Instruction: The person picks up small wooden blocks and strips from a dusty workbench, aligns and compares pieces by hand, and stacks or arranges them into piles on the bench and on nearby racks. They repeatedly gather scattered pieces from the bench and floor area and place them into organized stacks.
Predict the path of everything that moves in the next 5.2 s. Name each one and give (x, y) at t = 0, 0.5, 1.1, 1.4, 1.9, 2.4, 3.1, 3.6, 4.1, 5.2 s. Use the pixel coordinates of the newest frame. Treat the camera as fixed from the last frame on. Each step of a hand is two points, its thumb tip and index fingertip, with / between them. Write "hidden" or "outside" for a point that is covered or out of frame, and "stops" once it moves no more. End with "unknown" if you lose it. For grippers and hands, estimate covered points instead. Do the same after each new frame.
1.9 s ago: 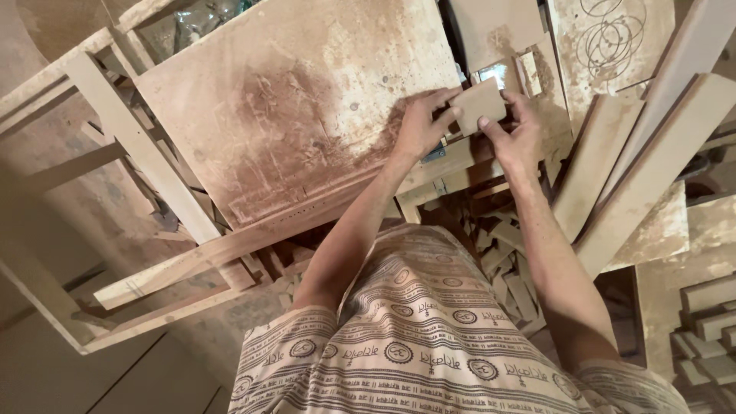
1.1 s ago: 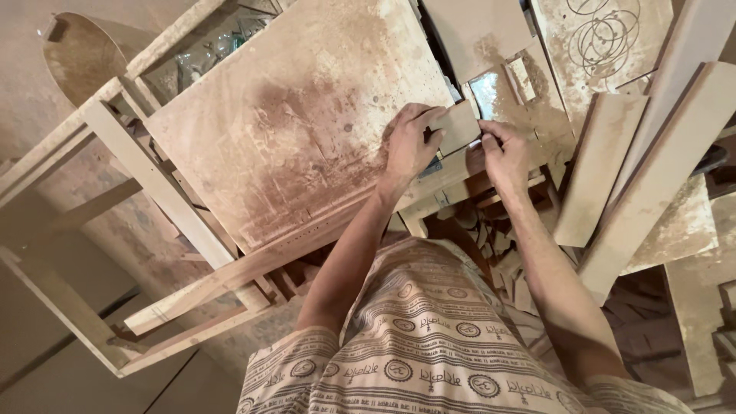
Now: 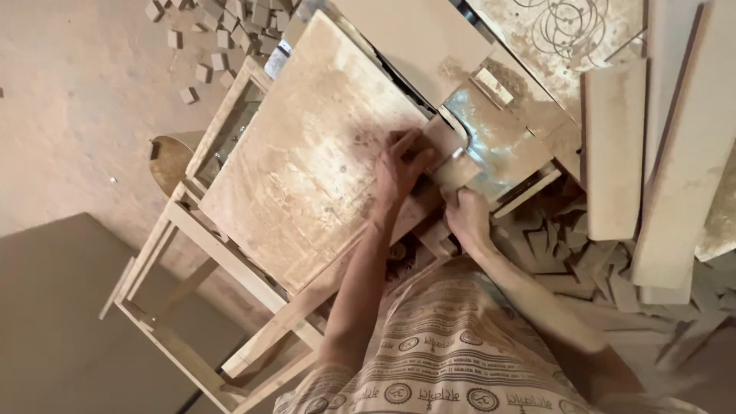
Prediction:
small square wooden block: (443, 138) (401, 108) (379, 89) (368, 78) (363, 75) (415, 126) (440, 184) (472, 243) (500, 257) (549, 280)
sliding saw table with wooden fence: (316, 155) (283, 131) (271, 115) (261, 115) (256, 110) (293, 152) (305, 170) stops
left hand: (429, 151)/(417, 129) (396, 114)/(383, 89) (376, 95)/(365, 67) (365, 83)/(352, 56) (362, 77)/(350, 51) (411, 128)/(397, 103) (424, 199)/(422, 177) (457, 249)/(456, 217) (485, 273)/(482, 239) (505, 277)/(526, 241)
right hand: (444, 187)/(452, 204) (408, 149)/(420, 165) (384, 125)/(400, 138) (373, 117)/(388, 133) (367, 111)/(385, 124) (421, 163)/(436, 177) (476, 224)/(482, 195) (488, 263)/(492, 232) (522, 268)/(536, 243) (556, 299)/(577, 277)

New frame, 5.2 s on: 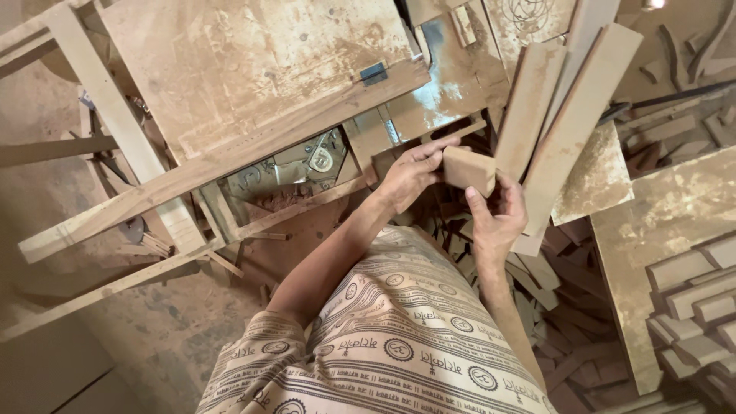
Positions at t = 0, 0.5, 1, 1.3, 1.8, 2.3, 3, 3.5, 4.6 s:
small square wooden block: (469, 170) (485, 179) (503, 186) (491, 195) hidden hidden hidden hidden hidden
sliding saw table with wooden fence: (259, 52) (259, 52) (259, 52) (259, 52) (259, 52) (259, 52) (259, 52) (259, 52) (268, 23)
short wooden plank: (527, 112) (527, 112) (527, 112) (527, 112) (527, 112) (527, 112) (463, 136) (278, 70) (365, 63)
left hand: (438, 154)/(459, 139) (467, 193)/(485, 142) (478, 212)/(506, 138) (481, 201)/(486, 155) (439, 190)/(439, 164) (477, 179)/(463, 153) (402, 173)/(404, 157) (258, 81)/(257, 55) (341, 73)/(341, 44)
right hand: (470, 188)/(491, 171) (486, 199)/(505, 192) (502, 200)/(534, 189) (498, 212)/(514, 189) (729, 149)/(728, 156) (537, 135)/(593, 125) (501, 115)/(527, 99) (363, 85)/(359, 68) (379, 103)/(376, 124)

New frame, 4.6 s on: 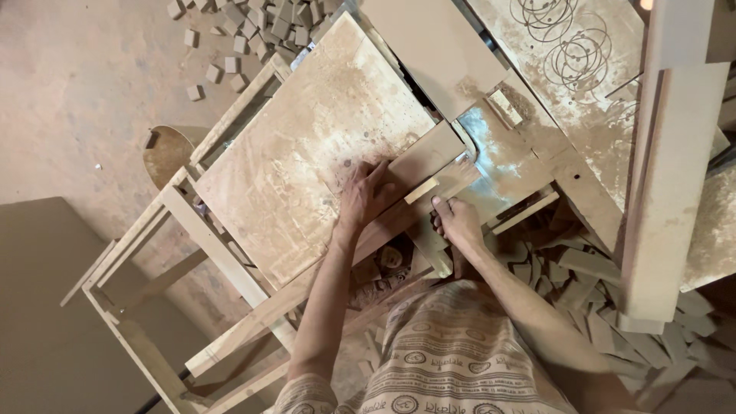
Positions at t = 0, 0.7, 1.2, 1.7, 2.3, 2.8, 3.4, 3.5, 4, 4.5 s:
sliding saw table with wooden fence: (316, 152) (309, 141) (310, 153) (323, 167) (280, 121) (316, 171) (318, 167) (312, 158) (281, 147) (298, 187)
short wooden plank: (412, 168) (405, 155) (407, 159) (449, 151) (377, 110) (426, 171) (455, 145) (447, 135) (402, 123) (436, 152)
left hand: (391, 187)/(384, 160) (384, 166)/(378, 146) (380, 174)/(381, 148) (417, 182)/(410, 154) (377, 119)/(371, 88) (401, 177)/(394, 167) (431, 163)/(420, 149) (423, 151)/(413, 139) (401, 122)/(387, 114) (434, 171)/(420, 150)
right hand: (435, 199)/(437, 217) (424, 182)/(429, 203) (425, 182)/(435, 195) (440, 199)/(451, 218) (390, 138)/(402, 139) (440, 202)/(450, 218) (435, 197)/(442, 221) (427, 187)/(434, 210) (404, 159)/(410, 173) (467, 199)/(469, 202)

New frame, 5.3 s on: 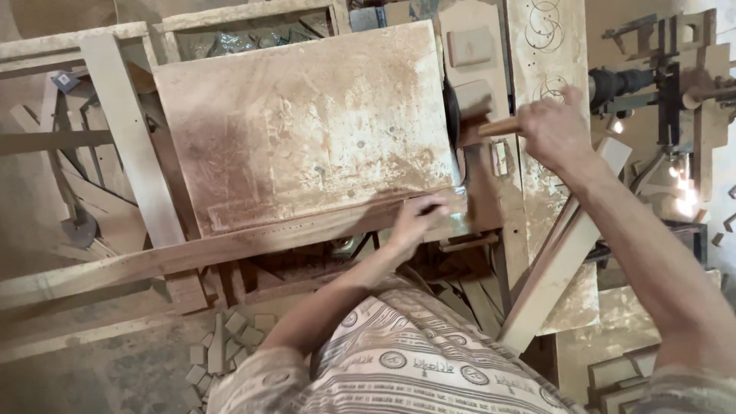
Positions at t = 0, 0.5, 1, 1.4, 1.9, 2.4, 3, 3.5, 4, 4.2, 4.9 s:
sliding saw table with wooden fence: (308, 132) (308, 132) (308, 132) (308, 132) (308, 132) (308, 132) (308, 132) (313, 113) (302, 83) (300, 76) (311, 145)
short wooden plank: (497, 129) (567, 62) (460, 175) (451, 174) (452, 173) (452, 166) (449, 173) (449, 163) (442, 130) (438, 123) (444, 194)
small wooden offcut: hidden hidden hidden hidden hidden hidden hidden hidden (463, 126) (487, 112) hidden
left hand: (448, 211)/(449, 201) (412, 199)/(405, 182) (415, 184)/(414, 166) (431, 180)/(433, 160) (426, 168)/(432, 151) (439, 219)/(441, 167) (426, 227)/(437, 176) (424, 217)/(437, 165) (425, 181)/(438, 129) (427, 177)/(438, 124) (432, 204)/(434, 174)
right hand: (535, 129)/(531, 126) (580, 76)/(599, 70) (482, 170)/(484, 156) (470, 173)/(479, 165) (469, 171)/(474, 165) (474, 178)/(475, 172) (476, 191)/(481, 161) (477, 176)/(471, 140) (477, 142)/(472, 106) (500, 139)/(502, 104) (539, 248)/(553, 244)

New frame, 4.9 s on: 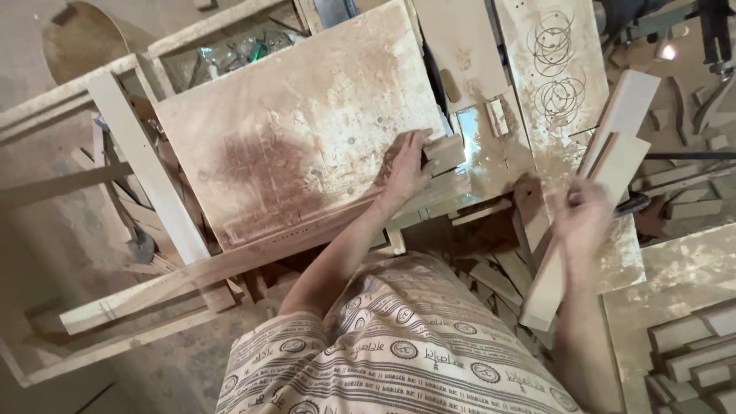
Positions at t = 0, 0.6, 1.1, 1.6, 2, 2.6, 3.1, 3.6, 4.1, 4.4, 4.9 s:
sliding saw table with wooden fence: (305, 129) (311, 128) (311, 128) (311, 128) (311, 128) (311, 122) (297, 90) (301, 104) (305, 115) (292, 88) (293, 88)
short wooden plank: (444, 153) outside hidden hidden hidden hidden hidden hidden hidden hidden hidden
long wooden plank: (587, 228) (587, 225) (539, 221) (371, 176) (365, 183) (384, 176) (372, 143) (373, 158) (409, 156) (400, 128) (376, 139)
left hand: (434, 165)/(430, 133) outside (409, 174)/(403, 174) (348, 178)/(340, 160) (349, 182)/(347, 166) (362, 180)/(362, 162) (353, 144)/(351, 127) (350, 154)/(355, 139) (393, 158)/(392, 140) (380, 126)/(383, 111) (378, 129)/(375, 114)
right hand: (558, 193)/(575, 186) (550, 241)/(578, 245) (526, 252)/(558, 232) (372, 193)/(359, 154) (390, 225)/(395, 217) (407, 201)/(403, 220) (396, 163)/(392, 181) (399, 176)/(396, 195) (404, 189)/(403, 210) (393, 163)/(390, 182) (395, 156)/(395, 173)

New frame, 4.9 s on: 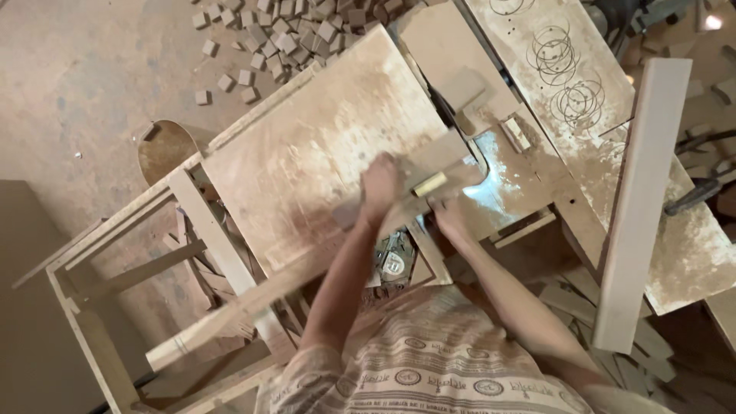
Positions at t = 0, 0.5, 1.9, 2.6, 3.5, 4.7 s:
sliding saw table with wooden fence: (324, 149) (335, 172) (336, 171) (319, 138) (338, 174) (309, 132)
long wooden plank: (403, 178) (446, 179) (444, 182) (417, 147) (468, 174) (428, 122)
left hand: (404, 169)/(399, 156) (422, 196)/(416, 175) (412, 202)/(409, 181) (413, 150)/(407, 135) (450, 185)/(443, 168) (429, 125)/(423, 111)
right hand: (425, 190)/(429, 206) (441, 218)/(445, 238) (443, 219)/(450, 239) (418, 175)/(421, 196) (450, 221)/(451, 240) (419, 163)/(421, 178)

